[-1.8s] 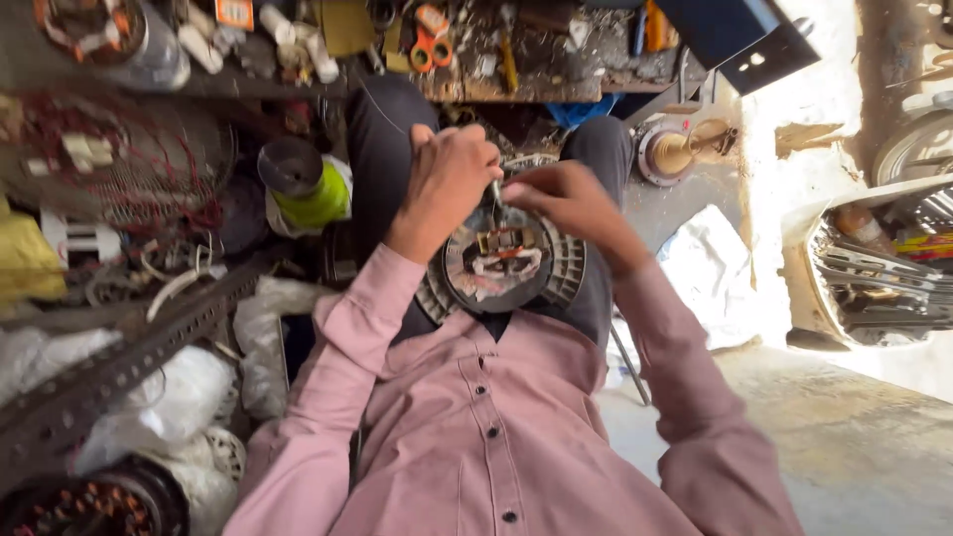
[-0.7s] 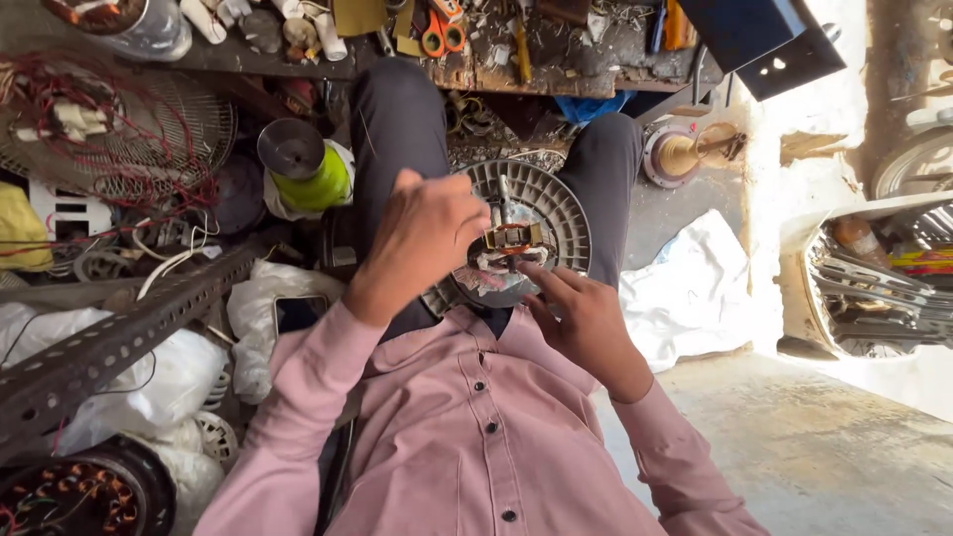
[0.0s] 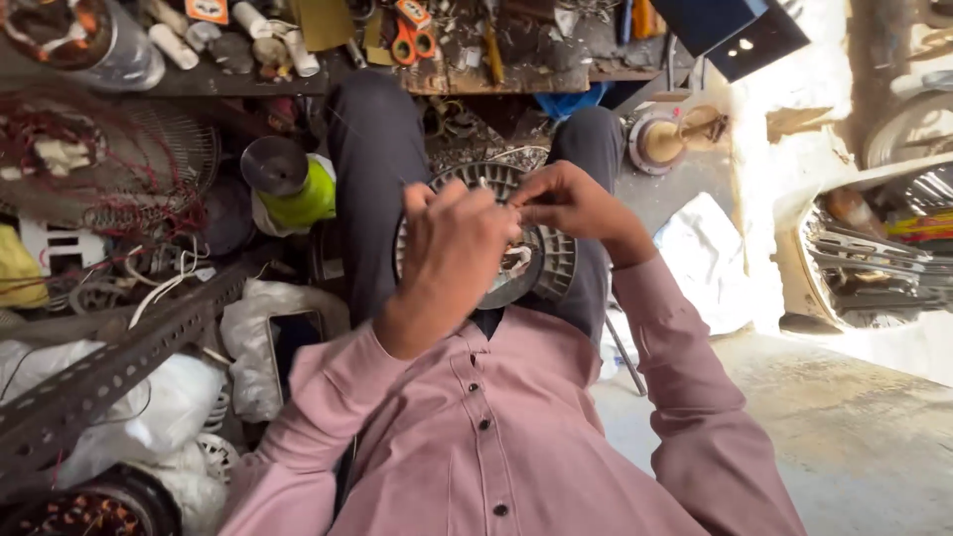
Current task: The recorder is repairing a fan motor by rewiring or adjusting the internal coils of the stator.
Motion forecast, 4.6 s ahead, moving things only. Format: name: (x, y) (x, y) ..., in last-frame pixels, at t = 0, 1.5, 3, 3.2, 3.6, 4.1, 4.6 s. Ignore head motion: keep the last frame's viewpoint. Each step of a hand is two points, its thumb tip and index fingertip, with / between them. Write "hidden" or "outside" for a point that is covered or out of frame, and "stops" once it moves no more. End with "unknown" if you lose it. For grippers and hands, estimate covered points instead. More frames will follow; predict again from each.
fan motor stator with steel shaft: (511, 247) (508, 251) (494, 254) (495, 247) (489, 252) (489, 252) (486, 244)
left hand: (515, 217)/(511, 222) (505, 240)/(507, 232) (524, 307)/(516, 284) (506, 326)/(502, 299) (459, 206)/(454, 225) (490, 174)/(483, 176) (490, 319)/(492, 302)
right hand: (516, 216)/(508, 216) (510, 227)/(502, 223) (513, 237)/(508, 236) (533, 226)/(537, 230) (503, 307)/(497, 266) (487, 215)/(477, 208) (523, 227)/(524, 224)

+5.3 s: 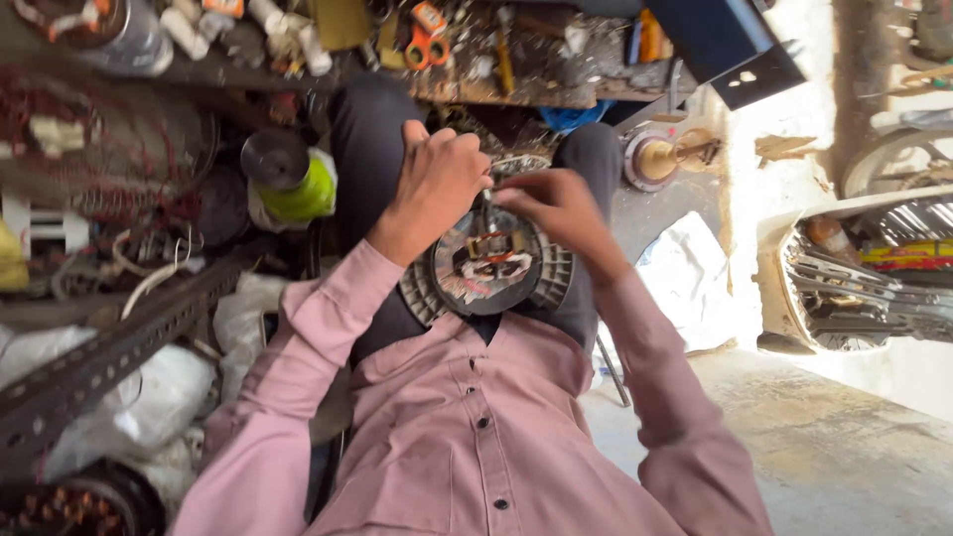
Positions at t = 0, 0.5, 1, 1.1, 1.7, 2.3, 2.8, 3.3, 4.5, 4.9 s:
thin copper winding wire: (360, 198) (357, 172) hidden hidden hidden hidden hidden (363, 188) hidden hidden
left hand: (492, 178)/(478, 178) (506, 286)/(498, 287) (464, 213)/(454, 219) (464, 197)/(451, 204) (521, 263)/(510, 262) (464, 248)/(463, 257) (495, 161)/(486, 162) (492, 297)/(494, 286) (474, 223)/(462, 222) (474, 192)/(463, 188)
right hand: (503, 198)/(503, 197) (507, 228)/(499, 223) (496, 291)/(496, 264) (497, 290)/(503, 272) (506, 225)/(499, 221) (497, 288)/(494, 261) (480, 212)/(477, 208) (508, 215)/(505, 211) (490, 274)/(493, 258) (531, 234)/(536, 247)

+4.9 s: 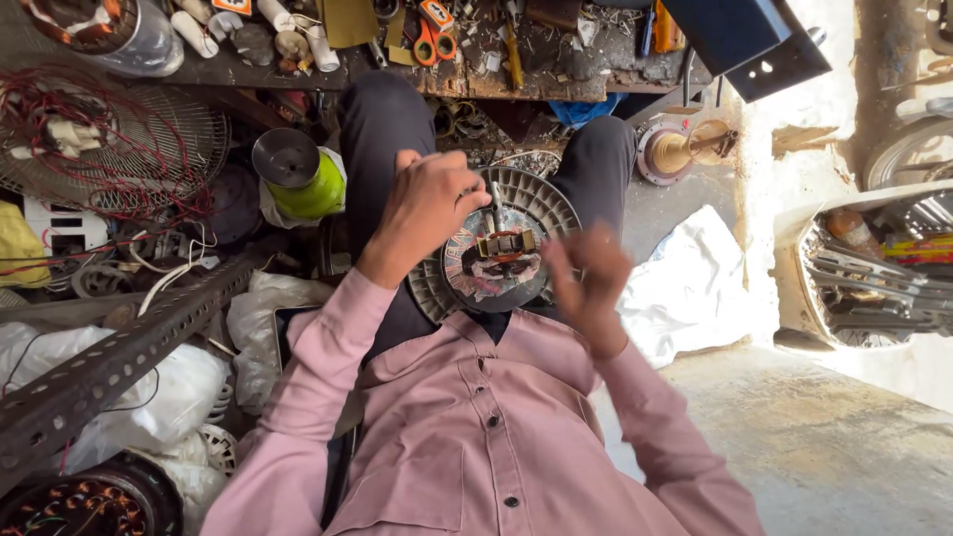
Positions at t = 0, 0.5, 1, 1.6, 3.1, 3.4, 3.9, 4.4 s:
thin copper winding wire: hidden (379, 147) (366, 232) (388, 118) hidden hidden hidden hidden
left hand: (490, 198)/(478, 194) (531, 250)/(527, 256) (488, 310)/(488, 290) (499, 202)/(488, 199) (506, 170)/(495, 175) (521, 269)/(512, 270) (488, 289)/(478, 291) (494, 170)/(477, 168)
right hand: (548, 239)/(554, 253) (522, 227)/(516, 224) (511, 299)/(501, 281) (520, 205)/(521, 203) (498, 199)/(492, 195) (523, 232)/(516, 229) (519, 290)/(512, 265) (532, 198)/(535, 191)

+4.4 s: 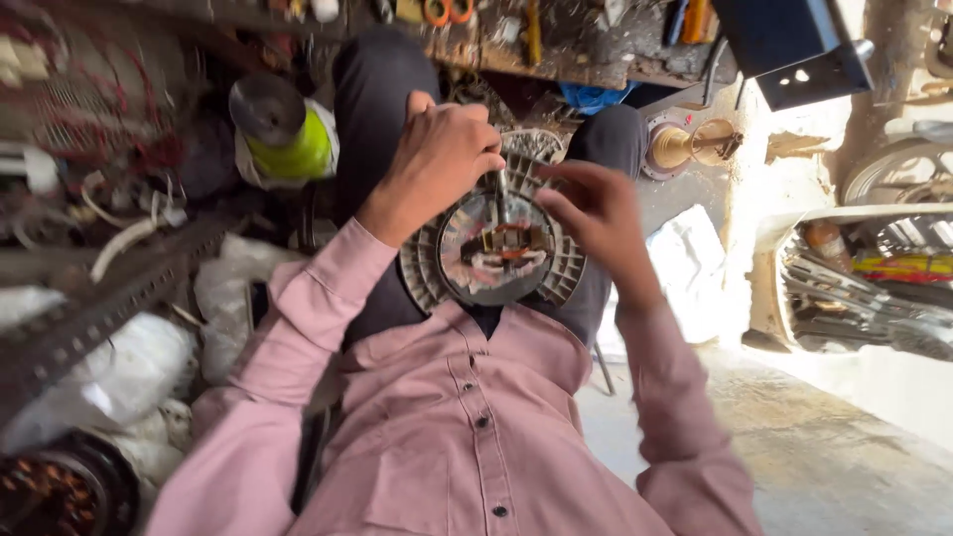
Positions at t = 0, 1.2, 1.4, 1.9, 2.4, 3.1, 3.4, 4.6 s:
thin copper winding wire: hidden hidden hidden hidden (370, 218) (382, 132) (388, 93) hidden
left hand: (504, 163)/(486, 159) (490, 204)/(476, 206) (487, 195)/(479, 187) (526, 192)/(507, 196) (505, 322)/(507, 285) (520, 182)/(503, 175) (534, 202)/(513, 202) (520, 165)/(504, 156)
right hand: (540, 195)/(543, 188) (514, 286)/(514, 260) (539, 276)/(542, 281) (526, 205)/(519, 206) (552, 223)/(553, 228) (524, 185)/(523, 179) (523, 204)/(516, 198) (499, 193)/(498, 196)

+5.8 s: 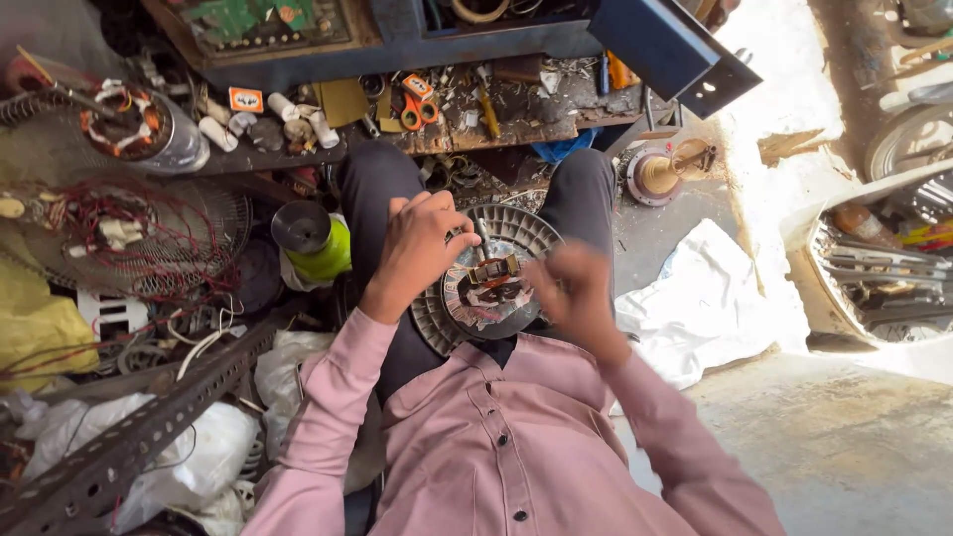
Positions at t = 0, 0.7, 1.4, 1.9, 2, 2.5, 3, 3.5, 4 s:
thin copper winding wire: hidden hidden hidden hidden hidden hidden (388, 262) (351, 231) hidden
fan motor stator with steel shaft: (493, 272) (479, 269) (484, 273) (489, 271) (493, 271) (493, 272) (499, 273) (509, 296) (516, 292)
left hand: (479, 242)/(466, 236) (502, 332)/(500, 310) (456, 255)/(449, 250) (459, 238)/(450, 237) (458, 239)/(448, 240) (480, 186)/(467, 189) (515, 334)/(518, 317) (468, 274)/(467, 273) (476, 254)/(466, 247)
right hand: (527, 268)/(550, 278) (490, 261)/(488, 257) (486, 334)/(478, 303) (492, 325)/(488, 297) (502, 326)/(497, 295) (482, 231)/(492, 231) (514, 261)/(505, 253) (522, 332)/(513, 306) (519, 332)/(516, 302)

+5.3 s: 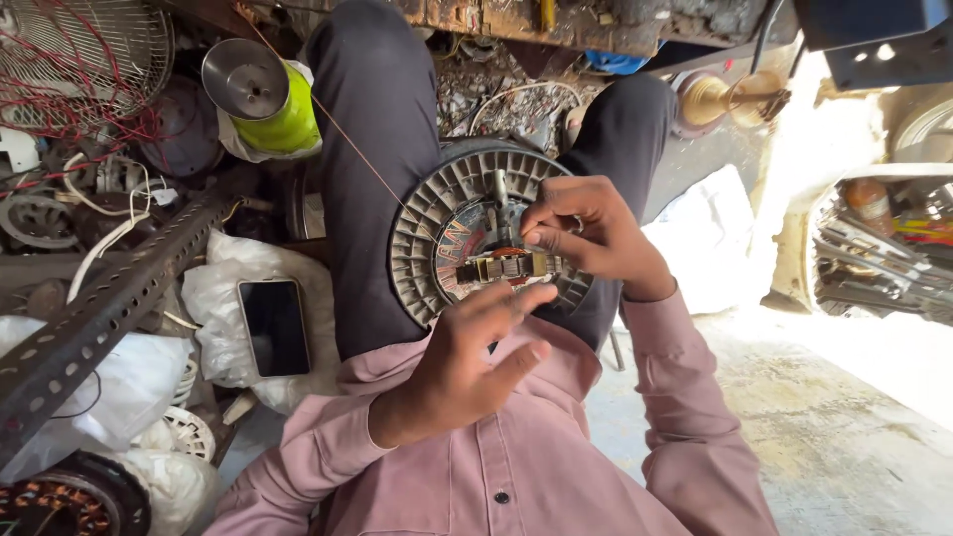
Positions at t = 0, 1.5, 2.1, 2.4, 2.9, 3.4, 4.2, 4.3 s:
thin copper winding wire: (354, 149) (410, 152) (399, 158) (386, 142) (373, 131) (368, 112) (366, 185) (365, 196)
fan motor stator with steel shaft: (509, 266) (528, 253) (542, 258) (549, 263) (535, 255) (538, 259) (522, 242) (521, 244)
left hand: (546, 347)/(553, 289) (515, 208)/(503, 205) (513, 208)/(502, 209) (517, 210)/(508, 208) (505, 197)/(500, 195) (503, 166)/(494, 167) (533, 326)/(543, 295) (518, 336)/(526, 304)
right hand: (529, 237)/(530, 234) (519, 278)/(531, 236) (540, 270)/(555, 272) (547, 269)/(566, 275) (537, 236)/(530, 232) (521, 213)/(533, 214) (551, 234)/(539, 228) (563, 212)/(563, 202)

